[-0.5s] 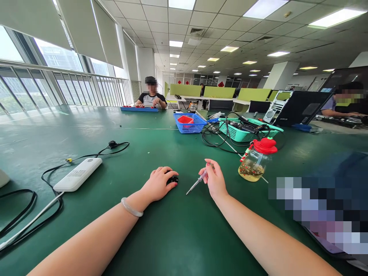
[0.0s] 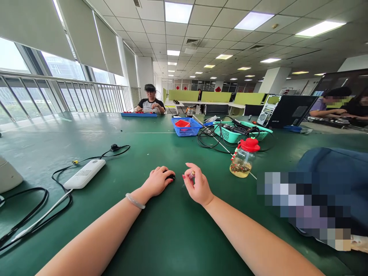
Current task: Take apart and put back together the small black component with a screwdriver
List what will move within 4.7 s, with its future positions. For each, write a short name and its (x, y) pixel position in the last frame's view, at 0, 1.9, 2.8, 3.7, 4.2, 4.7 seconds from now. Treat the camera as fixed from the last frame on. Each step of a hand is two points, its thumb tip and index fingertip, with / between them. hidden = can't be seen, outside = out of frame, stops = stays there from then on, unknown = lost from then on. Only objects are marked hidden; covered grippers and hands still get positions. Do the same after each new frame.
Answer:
small screwdriver: (190, 176) (190, 185) stops
small black block component: (170, 177) (76, 217) (78, 215) (79, 215) stops
left hand: (173, 179)/(175, 176) (66, 206)/(74, 199) (67, 203)/(73, 200) (84, 210)/(82, 207) unknown
right hand: (186, 175)/(185, 164) (183, 179)/(181, 186) stops

